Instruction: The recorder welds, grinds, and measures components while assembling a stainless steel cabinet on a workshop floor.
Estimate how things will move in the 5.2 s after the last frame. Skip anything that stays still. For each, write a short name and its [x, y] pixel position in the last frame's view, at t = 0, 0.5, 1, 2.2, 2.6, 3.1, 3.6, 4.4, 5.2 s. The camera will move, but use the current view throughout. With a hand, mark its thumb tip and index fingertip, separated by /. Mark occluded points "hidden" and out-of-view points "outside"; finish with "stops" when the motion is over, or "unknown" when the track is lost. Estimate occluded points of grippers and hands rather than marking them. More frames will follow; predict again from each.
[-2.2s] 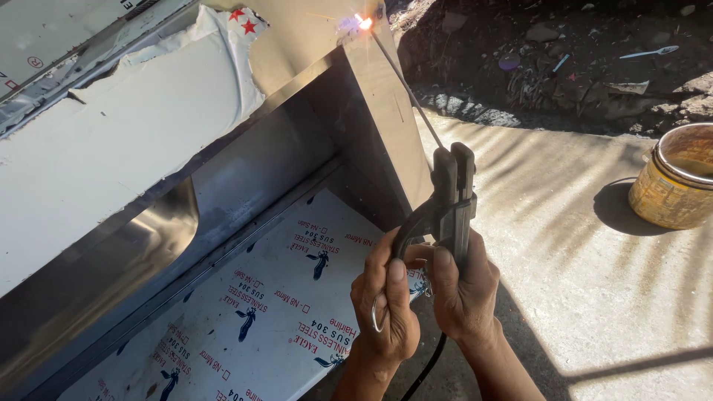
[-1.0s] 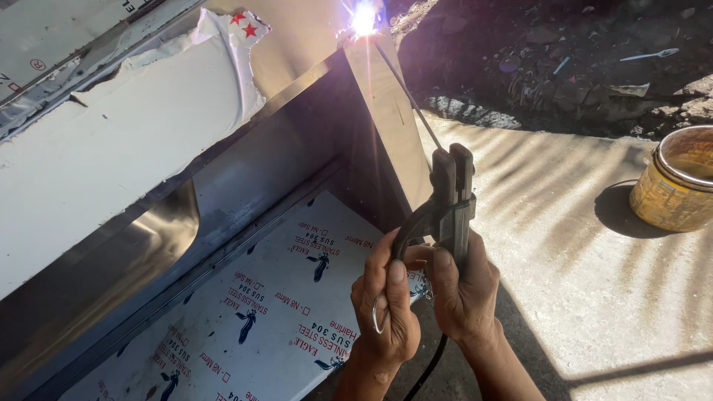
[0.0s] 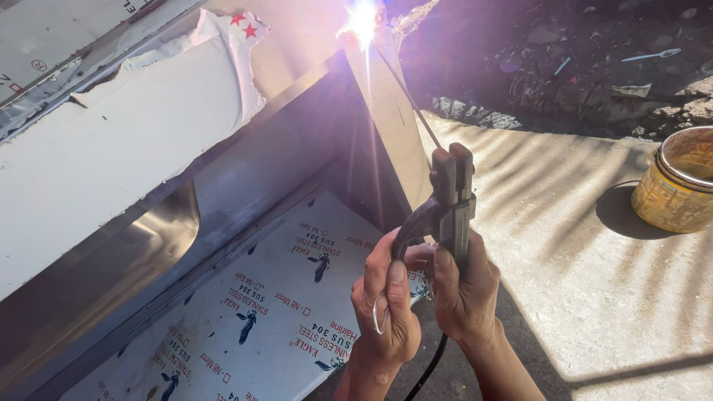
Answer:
right hand: [444, 251]/[438, 229] [444, 252]/[439, 234] [441, 255]/[437, 227] [439, 254]/[435, 227] [440, 252]/[436, 227] [437, 255]/[434, 227] [438, 254]/[435, 228] [454, 257]/[433, 241] [455, 258]/[435, 248]

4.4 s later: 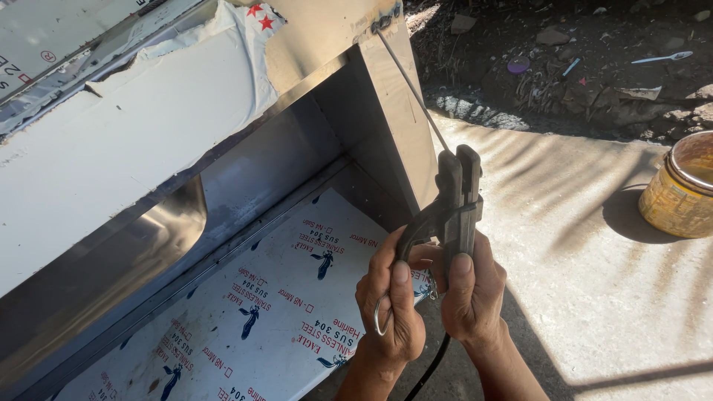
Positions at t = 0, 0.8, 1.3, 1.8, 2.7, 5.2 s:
black electrode holder with welding rod: [459, 208] [462, 210] [491, 209] [480, 214] [551, 131] outside
small metal scissors: [380, 317] [382, 317] [414, 309] [405, 314] [450, 291] hidden
left hand: [398, 267]/[408, 229] [399, 268]/[408, 230] [419, 259]/[424, 226] [412, 266]/[411, 238] [468, 256]/[470, 243] unknown
right hand: [464, 255]/[442, 238] [465, 255]/[444, 246] [488, 258]/[464, 237] [480, 265]/[460, 242] [542, 169]/[515, 175] unknown

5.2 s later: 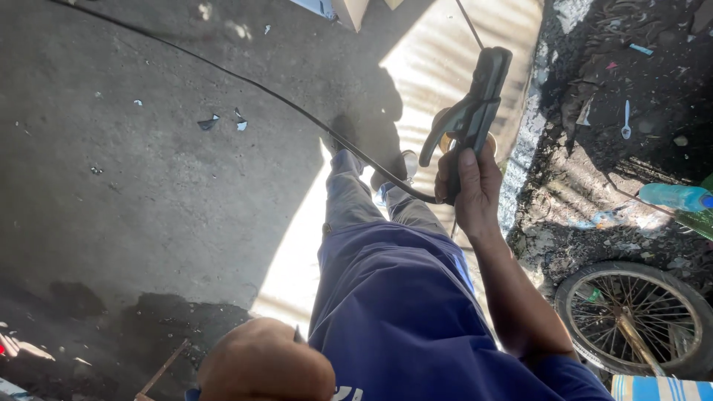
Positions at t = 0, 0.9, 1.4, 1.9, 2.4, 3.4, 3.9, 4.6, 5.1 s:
black electrode holder with welding rod: [475, 117] [435, 65] [450, 53] [464, 74] [465, 83] outside outside outside outside
left hand: outside/[228, 377] outside outside outside outside [396, 87]/[379, 97] outside outside outside
right hand: [472, 151]/[452, 134] [426, 96]/[413, 81] [448, 86]/[427, 84] [467, 104]/[449, 109] [467, 107]/[454, 112] outside outside outside outside

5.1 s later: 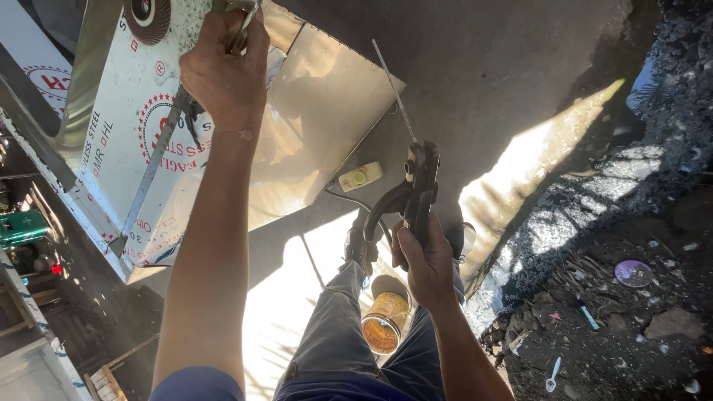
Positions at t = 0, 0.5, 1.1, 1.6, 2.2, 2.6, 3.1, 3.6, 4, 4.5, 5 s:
black electrode holder with welding rod: [417, 196] [413, 171] [369, 168] [328, 174] [321, 159] [321, 155] stops
small metal scissors: [243, 29] [243, 26] [245, 113] [246, 173] [231, 190] [235, 189] stops
left hand: [255, 11]/[240, 22] [253, 21]/[246, 24] [277, 63]/[250, 75] [280, 179]/[289, 148] [266, 175]/[281, 161] stops
right hand: [404, 232]/[400, 224] [401, 208]/[393, 202] [350, 203]/[346, 201] [313, 199]/[308, 190] [299, 182]/[299, 184] [301, 179]/[301, 180] stops

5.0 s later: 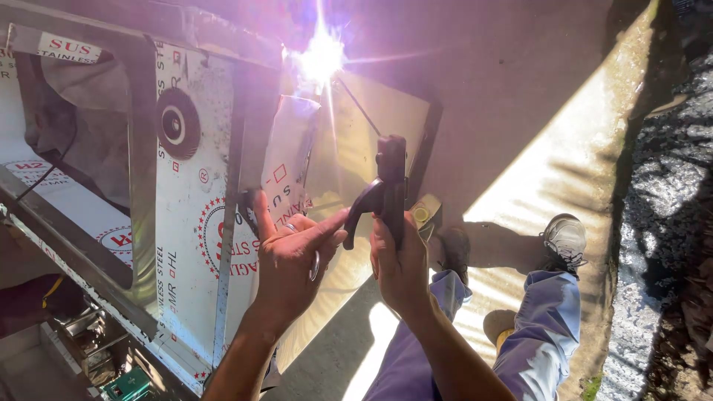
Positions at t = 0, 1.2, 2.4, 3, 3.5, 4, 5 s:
black electrode holder with welding rod: [389, 189] [389, 189] [390, 192] [388, 189] [381, 197] [379, 202] [371, 190]
small metal scissors: [315, 263] [317, 264] [318, 267] [317, 265] [305, 269] [303, 273] [311, 262]
right hand: [379, 225]/[371, 226] [377, 223]/[371, 222] [377, 226]/[374, 228] [377, 224]/[370, 226] [373, 228]/[373, 228] [366, 230]/[377, 230] [364, 212]/[379, 214]

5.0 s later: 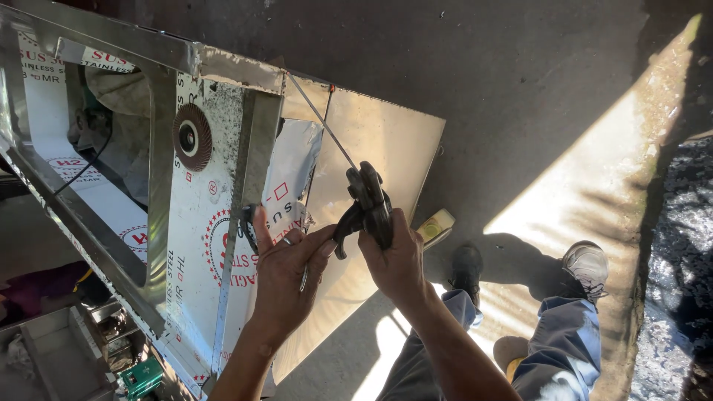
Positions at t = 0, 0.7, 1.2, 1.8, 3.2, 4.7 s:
black electrode holder with welding rod: [372, 206] [372, 202] [376, 213] [373, 213] [428, 233] outside
small metal scissors: [304, 275] [305, 273] [304, 277] [303, 278] [319, 268] outside
left hand: [328, 244]/[337, 227] [329, 243]/[337, 223] [331, 252]/[339, 236] [331, 251]/[338, 238] [326, 259]/[350, 248] outside
right hand: [364, 227]/[379, 230] [364, 229]/[377, 226] [366, 239]/[380, 235] [365, 237]/[377, 238] [401, 257]/[408, 246] outside

